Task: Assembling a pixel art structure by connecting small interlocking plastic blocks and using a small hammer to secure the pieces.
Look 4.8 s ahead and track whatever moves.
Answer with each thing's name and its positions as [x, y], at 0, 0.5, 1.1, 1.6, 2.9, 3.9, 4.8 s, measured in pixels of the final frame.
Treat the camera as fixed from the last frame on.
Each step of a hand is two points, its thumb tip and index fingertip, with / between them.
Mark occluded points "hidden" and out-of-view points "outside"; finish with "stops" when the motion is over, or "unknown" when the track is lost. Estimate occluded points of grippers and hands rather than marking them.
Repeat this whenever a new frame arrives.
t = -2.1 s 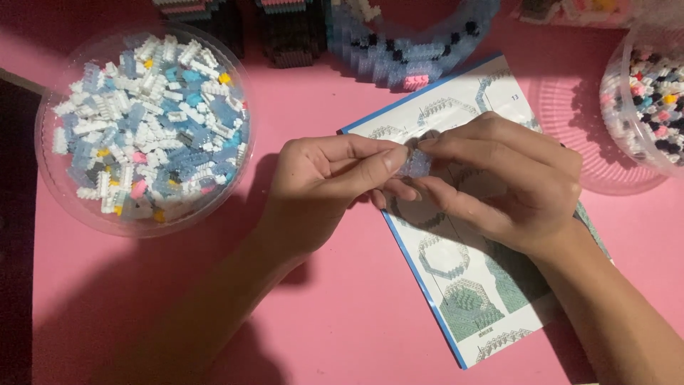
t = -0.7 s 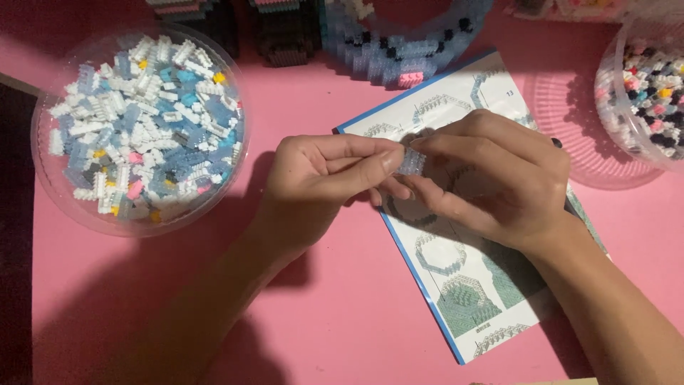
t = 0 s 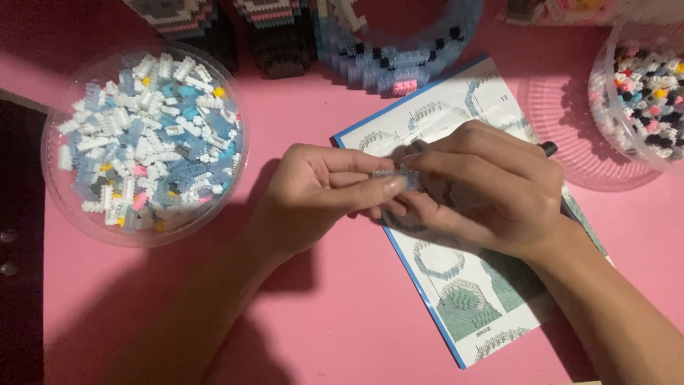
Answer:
translucent blue block assembly: [391, 178] [395, 182] [353, 245] [335, 233] [337, 239] [342, 244] [334, 241]
translucent blue long block: [410, 180] [417, 185] [368, 251] [366, 251] [358, 247] [356, 245] [352, 247]
left hand: [394, 185]/[400, 174] [402, 187]/[406, 190] [349, 252]/[346, 236] [333, 238]/[324, 233] [320, 241]/[333, 235] [323, 241]/[331, 235] [305, 248]/[323, 237]
right hand: [403, 190]/[415, 157] [410, 204]/[421, 171] [363, 273]/[365, 240] [365, 266]/[364, 238] [358, 261]/[361, 234] [356, 259]/[361, 233] [353, 262]/[357, 232]

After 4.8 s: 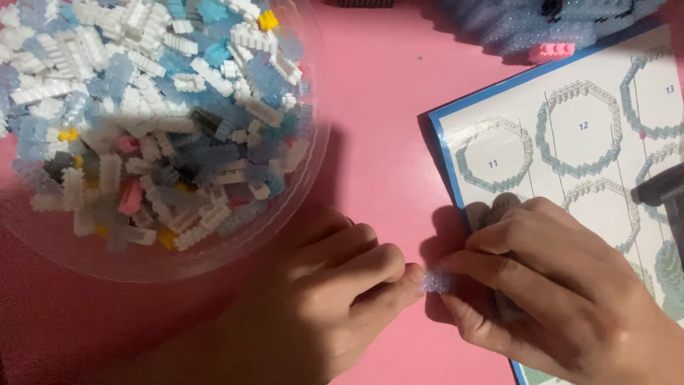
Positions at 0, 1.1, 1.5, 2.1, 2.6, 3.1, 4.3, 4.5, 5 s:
small black hammer: [672, 209] [659, 244] [496, 340] [488, 361] [484, 357] outside outside stops
translucent blue block assembly: [430, 281] [453, 360] [460, 381] [454, 376] [457, 376] hidden outside outside outside
left hand: [427, 328]/[411, 273] [433, 336]/[409, 350] [456, 372]/[424, 375] [440, 367]/[429, 367] [439, 373]/[442, 369] outside [468, 375]/[466, 373] [501, 384]/outside outside
right hand: [442, 304]/[448, 262] outside outside/[519, 379] outside/[495, 383] outside outside outside/[662, 375] outside outside

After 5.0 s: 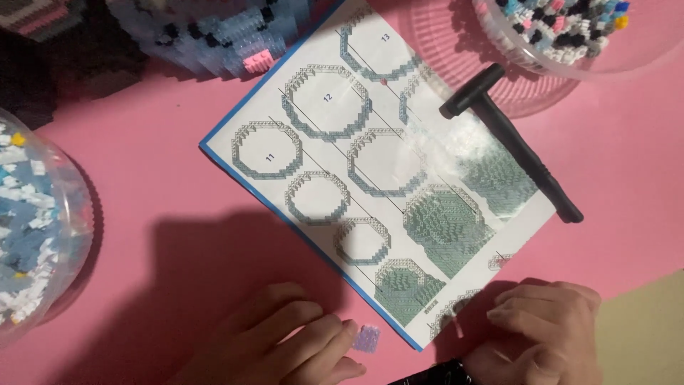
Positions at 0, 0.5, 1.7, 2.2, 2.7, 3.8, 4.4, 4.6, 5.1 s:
translucent blue block assembly: [366, 339] [369, 332] [411, 330] [396, 317] [398, 319] [394, 315] [393, 315] [393, 313] [385, 316]
left hand: [370, 354]/[352, 331] [373, 329]/[357, 318] [392, 317]/[392, 320] [389, 311]/[398, 310] [403, 343]/[404, 316] [374, 328]/[395, 309] [379, 335]/[393, 311] [373, 325]/[393, 307] [373, 314]/[395, 304]
right hand: [517, 343]/[495, 325] [498, 326]/[502, 341] [500, 321]/[515, 344] [508, 317]/[506, 330] [499, 319]/[505, 328] [453, 312]/[429, 290] [440, 318]/[417, 297] [460, 303]/[436, 291] outside

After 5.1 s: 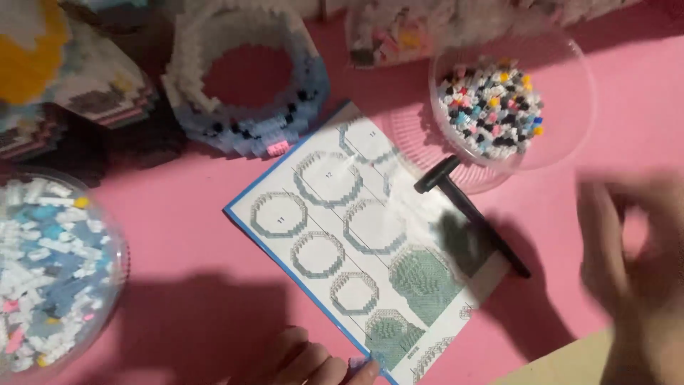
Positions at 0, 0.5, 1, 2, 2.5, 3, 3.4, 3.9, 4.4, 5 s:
translucent blue block assembly: [369, 361] [366, 361] [363, 364] [365, 363] [346, 376] [334, 375] [336, 374] stops
tiny translucent blue block: hidden hidden hidden hidden [390, 366] [377, 373] [356, 381] stops
left hand: [358, 359]/[377, 350] [356, 373]/[367, 352] [338, 373]/[365, 355] [337, 374]/[350, 349] outside/[336, 369] [336, 384]/[332, 371] [340, 375]/[332, 369] [347, 377]/[335, 370] stops
right hand: [576, 188]/[578, 200] [468, 99]/[460, 87] [463, 87]/[450, 79] [403, 363]/[399, 353] [390, 370]/[398, 363] outside/[379, 365] outside/[358, 376] stops

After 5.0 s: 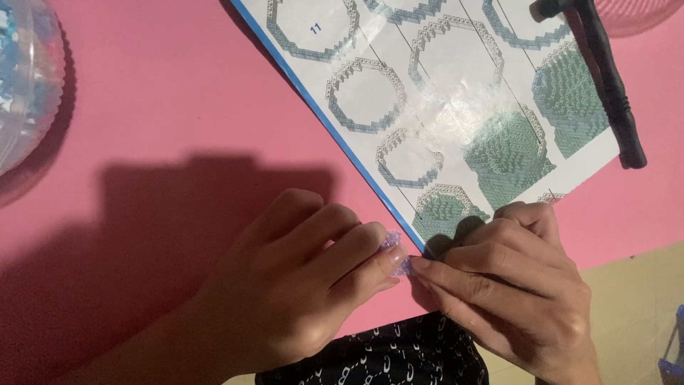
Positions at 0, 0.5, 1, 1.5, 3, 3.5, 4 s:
small black hammer: [602, 66] [602, 66] [602, 66] [617, 73] [660, 88] [634, 65] [632, 64]
translucent blue block assembly: [398, 255] [398, 258] [399, 260] [398, 269] [408, 274] [429, 255] [421, 224]
left hand: [406, 266]/[390, 257] [398, 260]/[396, 253] [397, 272]/[388, 258] [412, 277]/[382, 274] [414, 282]/[401, 245] [451, 271]/[413, 246] [439, 219]/[435, 224]
right hand: [413, 278]/[413, 261] [415, 275]/[417, 268] [506, 245]/[516, 202] [663, 155]/[664, 136] outside [649, 123]/[665, 111] [645, 123]/[656, 117]

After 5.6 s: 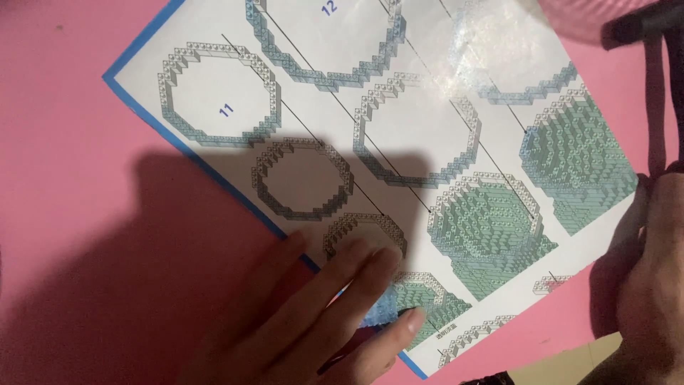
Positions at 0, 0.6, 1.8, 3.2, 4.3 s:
small black hammer: [657, 112] [683, 116] outside stops
translucent blue block assembly: [378, 308] hidden hidden outside [417, 381]
translucent blue long block: hidden hidden hidden [481, 342] [465, 339]
left hand: [405, 376]/[409, 307] [392, 383]/[413, 316] [350, 358]/[317, 356] outside/[367, 381] [375, 373]/[384, 369]
right hand: [649, 183]/[647, 218] [674, 172]/[679, 173] [427, 240]/[491, 303] [467, 360]/[497, 329] [459, 356]/[474, 318]

